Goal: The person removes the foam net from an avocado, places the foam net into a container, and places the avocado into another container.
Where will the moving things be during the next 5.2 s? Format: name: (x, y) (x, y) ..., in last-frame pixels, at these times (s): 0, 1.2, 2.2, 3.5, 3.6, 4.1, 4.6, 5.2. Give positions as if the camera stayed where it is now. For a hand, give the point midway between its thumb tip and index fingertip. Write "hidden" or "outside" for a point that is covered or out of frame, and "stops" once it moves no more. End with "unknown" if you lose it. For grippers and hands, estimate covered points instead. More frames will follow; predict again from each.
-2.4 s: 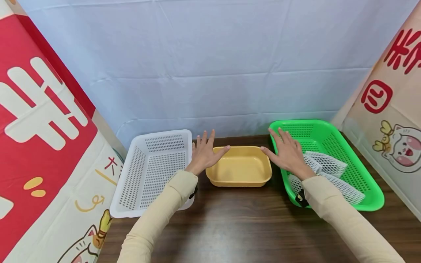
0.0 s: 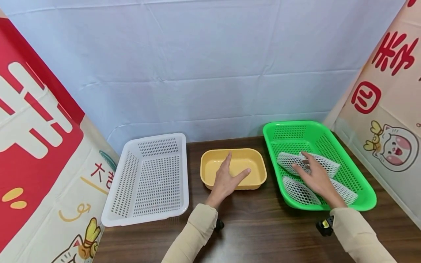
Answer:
left hand: (244, 160) (255, 171) (263, 173) (286, 188) (287, 189) (292, 189) stops

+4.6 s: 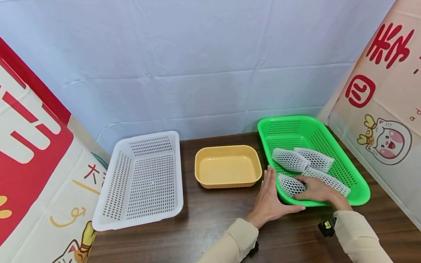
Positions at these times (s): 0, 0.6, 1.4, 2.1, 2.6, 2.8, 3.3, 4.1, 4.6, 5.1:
white foam net sleeve: (292, 186) (292, 186) (293, 186) (293, 186) (294, 186) (294, 186) (296, 186) (299, 185) (299, 183) (299, 181)
dark green avocado: (294, 187) (294, 187) (294, 187) (294, 186) (294, 186) (294, 186) (296, 186) (299, 184) (299, 183) (300, 181)
left hand: (291, 186) (290, 185) (289, 185) (289, 186) (291, 186) (292, 187) (288, 186) (283, 185) (282, 183) (278, 182)
right hand: (297, 187) (297, 187) (298, 185) (299, 184) (300, 182) (301, 182) (303, 179) (308, 176) (308, 176) (311, 173)

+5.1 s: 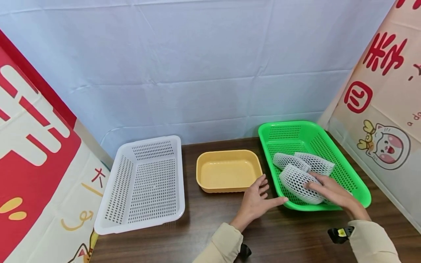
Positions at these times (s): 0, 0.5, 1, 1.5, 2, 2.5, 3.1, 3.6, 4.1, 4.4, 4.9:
white foam net sleeve: (300, 184) (301, 183) (301, 182) (299, 181) (296, 181) (293, 182) (288, 184) (280, 189) (275, 193) (271, 195) (268, 195)
dark green avocado: (301, 184) (301, 183) (301, 182) (299, 181) (297, 181) (294, 182) (290, 184) (282, 189) (277, 193) (273, 195) (269, 195)
left hand: (279, 185) (273, 184) (272, 185) (271, 184) (270, 184) (265, 183) (263, 180) (264, 181) (264, 182) (266, 185) (265, 188)
right hand: (311, 177) (308, 176) (307, 177) (304, 176) (300, 176) (297, 178) (291, 180) (284, 187) (279, 191) (276, 193) (274, 192)

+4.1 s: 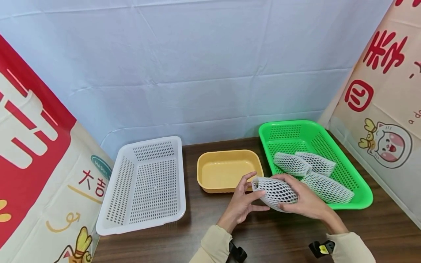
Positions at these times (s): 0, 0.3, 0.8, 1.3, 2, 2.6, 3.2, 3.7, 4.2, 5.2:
white foam net sleeve: (276, 193) (272, 194) (269, 195) (266, 195) (262, 194) (257, 194) (252, 196) (245, 202) (238, 210) (233, 226)
dark green avocado: (278, 193) (274, 194) (270, 195) (266, 195) (262, 194) (257, 194) (252, 196) (245, 202) (238, 210) (233, 226)
left hand: (265, 182) (267, 184) (265, 187) (262, 188) (257, 186) (252, 187) (246, 191) (239, 199) (231, 207) (228, 222)
right hand: (280, 191) (277, 192) (275, 192) (276, 185) (277, 187) (272, 187) (267, 189) (259, 195) (252, 202) (247, 217)

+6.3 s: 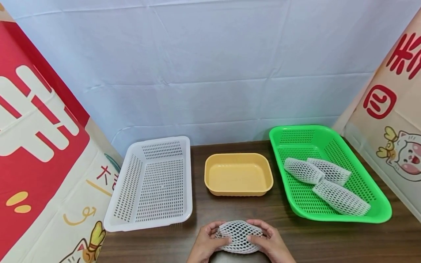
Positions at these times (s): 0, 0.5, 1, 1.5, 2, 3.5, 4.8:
white foam net sleeve: (239, 237) (239, 237) (239, 236) (240, 237) (242, 237) (247, 233) (254, 231)
dark green avocado: (239, 237) (239, 237) (238, 236) (239, 237) (238, 237) (226, 232) (220, 230)
left hand: (234, 231) (234, 232) (225, 227) (226, 232) (229, 233) (230, 229) (225, 226)
right hand: (252, 228) (252, 228) (251, 228) (253, 228) (252, 228) (258, 225) (275, 219)

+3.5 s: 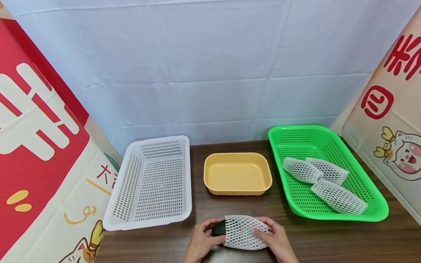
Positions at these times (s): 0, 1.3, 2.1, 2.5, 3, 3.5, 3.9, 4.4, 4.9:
white foam net sleeve: (246, 232) (253, 230) (254, 219) (252, 205) (250, 196) (246, 185) (247, 180) (243, 170) (239, 167)
dark green avocado: (226, 231) (219, 229) (220, 227) (214, 217) (196, 210) (181, 203) (175, 196) (173, 191) (174, 192)
left hand: (229, 228) (224, 225) (226, 224) (219, 214) (203, 207) (187, 201) (182, 192) stops
right hand: (257, 224) (273, 217) (273, 208) (270, 199) (268, 194) (262, 183) (261, 179) (257, 169) (250, 164)

